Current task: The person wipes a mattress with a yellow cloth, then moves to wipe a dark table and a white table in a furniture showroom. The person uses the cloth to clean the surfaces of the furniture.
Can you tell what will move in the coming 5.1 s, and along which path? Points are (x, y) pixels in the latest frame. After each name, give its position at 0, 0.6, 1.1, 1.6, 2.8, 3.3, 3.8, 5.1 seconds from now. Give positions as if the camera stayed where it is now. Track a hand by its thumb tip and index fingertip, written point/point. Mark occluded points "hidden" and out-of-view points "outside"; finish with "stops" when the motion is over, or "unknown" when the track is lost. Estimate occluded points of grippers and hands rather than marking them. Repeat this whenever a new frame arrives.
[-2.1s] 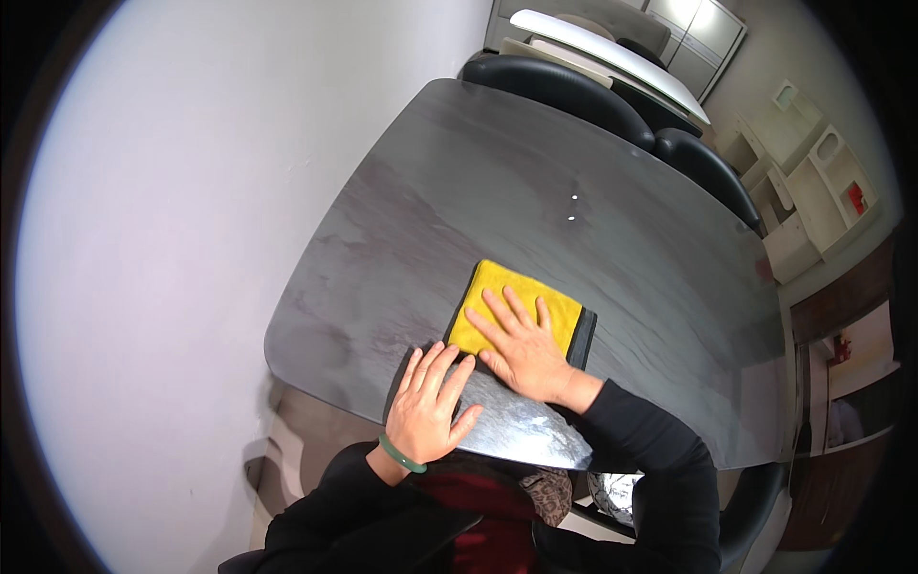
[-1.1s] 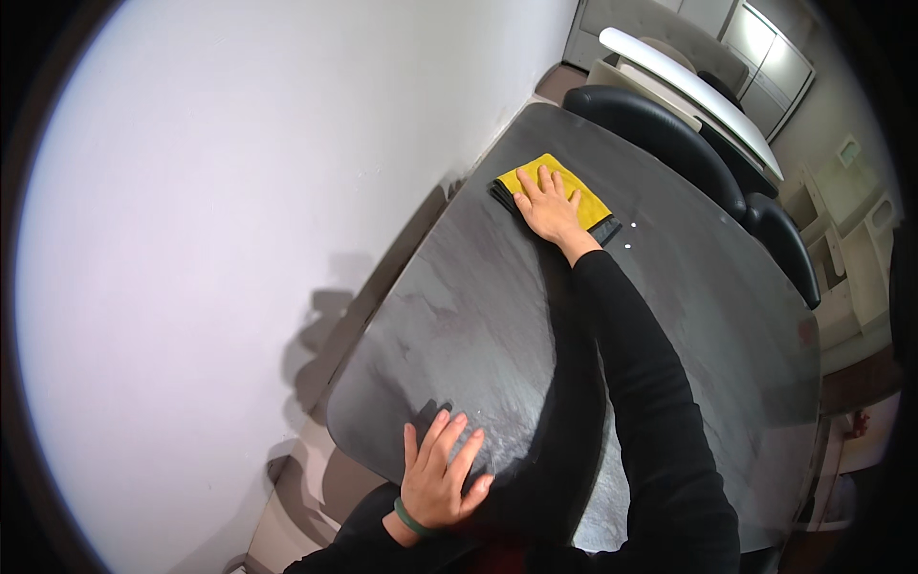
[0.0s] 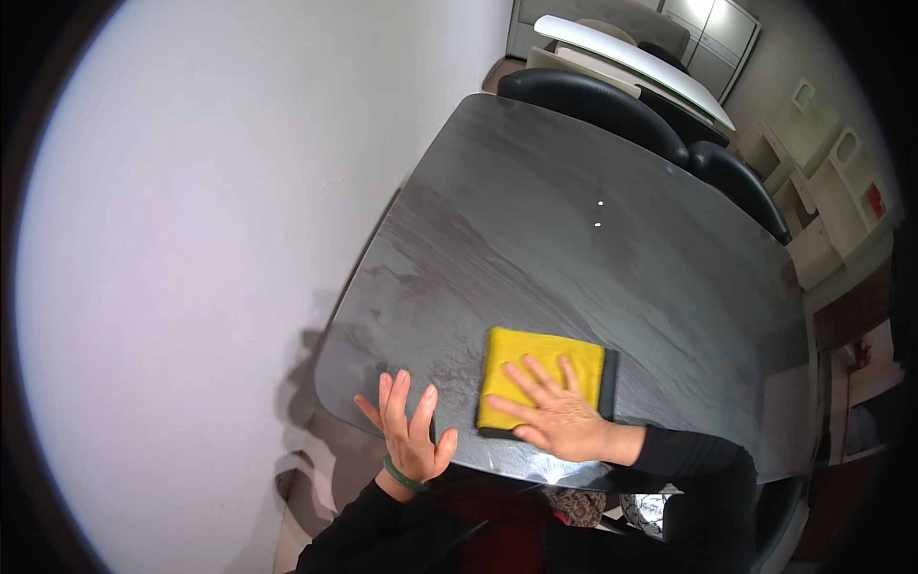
yellow cloth with gray edge: (545, 385) (589, 434) (668, 323) (650, 446) hidden (724, 420) (727, 410) (591, 203)
left hand: (452, 428)/(427, 389) (451, 417)/(436, 373) (449, 404)/(439, 369) (437, 409)/(428, 377) (446, 406)/(439, 375) (450, 409)/(439, 375) (444, 411)/(437, 377) (443, 422)/(426, 390)
right hand: (518, 434)/(492, 400) (548, 475)/(535, 439) (637, 318)/(640, 290) (618, 471)/(617, 436) unknown

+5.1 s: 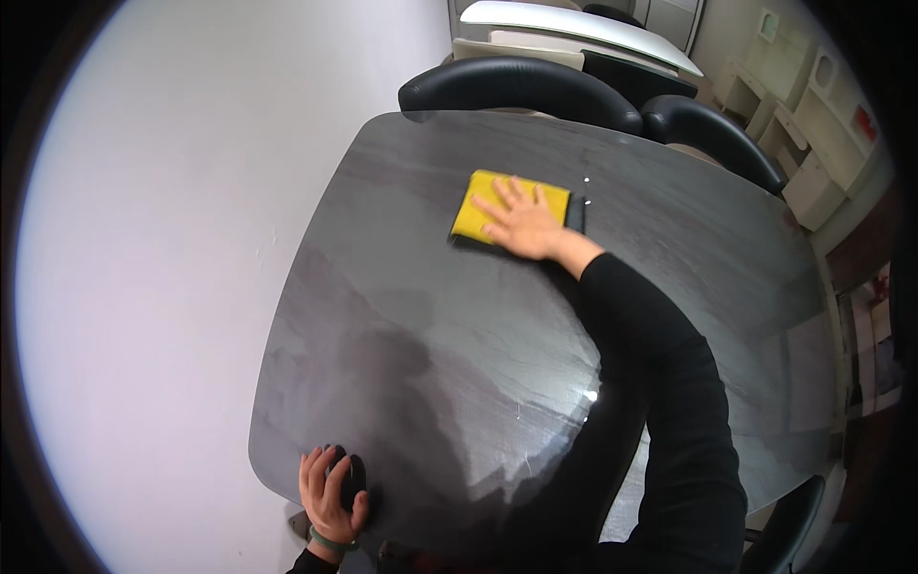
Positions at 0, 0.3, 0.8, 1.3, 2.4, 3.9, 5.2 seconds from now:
yellow cloth with gray edge: (516, 212) (480, 381) (490, 462) (346, 414) (348, 235) (476, 259) (637, 355)
left hand: (364, 491)/(345, 461) (363, 485)/(345, 456) (373, 482)/(350, 453) (376, 495)/(332, 456) (387, 509)/(359, 465) (375, 488)/(345, 451) (350, 466)/(337, 446)
right hand: (484, 230)/(474, 198) (454, 421)/(424, 382) (464, 491)/(434, 454) (330, 453)/(299, 417) (315, 249)/(321, 223) (439, 270)/(442, 235) (603, 354)/(614, 314)

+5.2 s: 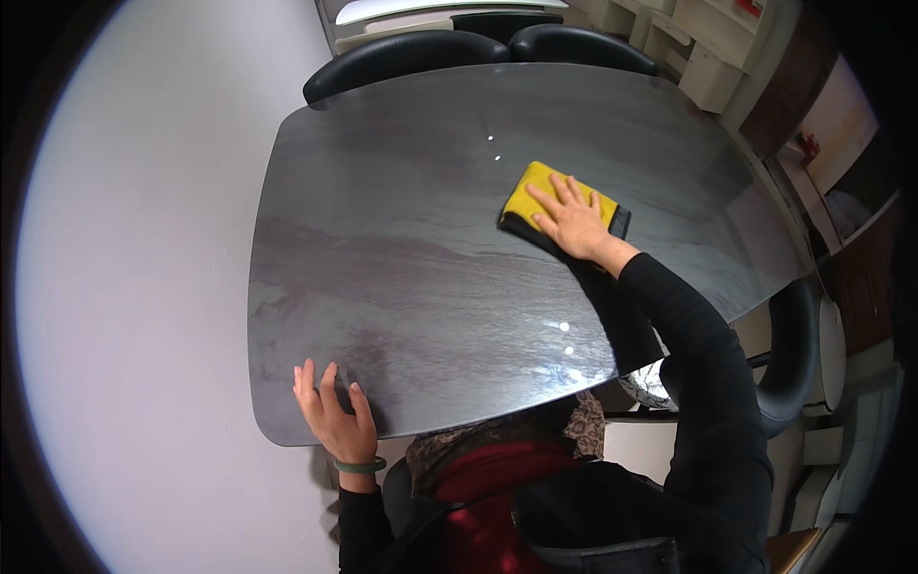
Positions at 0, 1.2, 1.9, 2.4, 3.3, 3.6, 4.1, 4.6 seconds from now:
yellow cloth with gray edge: (564, 210) (645, 232) (733, 273) (676, 231) (530, 154) (453, 195) (504, 336) (533, 305)
right hand: (534, 217)/(531, 187) (622, 233)/(623, 205) (719, 256)/(729, 245) unknown

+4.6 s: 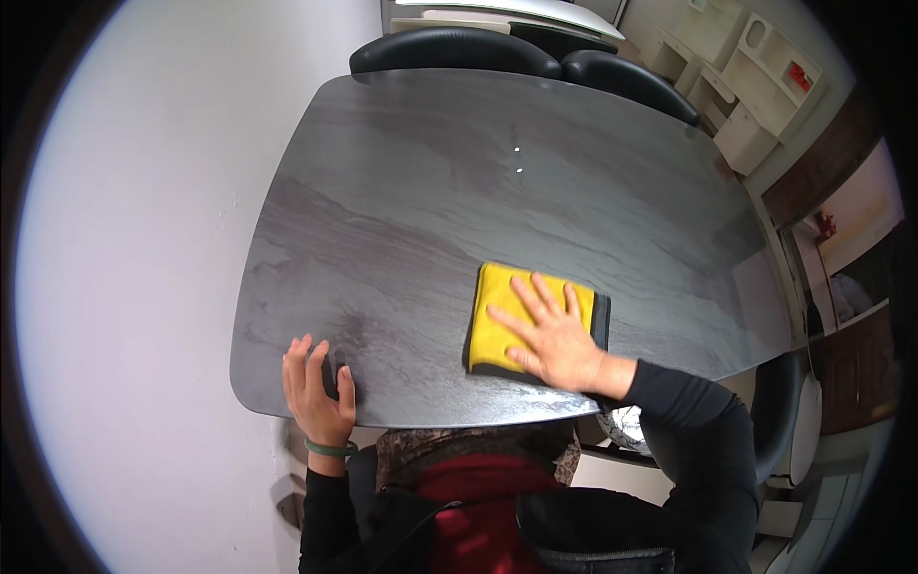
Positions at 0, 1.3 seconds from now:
yellow cloth with gray edge: (536, 324) (445, 253)
right hand: (509, 353)/(492, 310) (420, 283)/(395, 249)

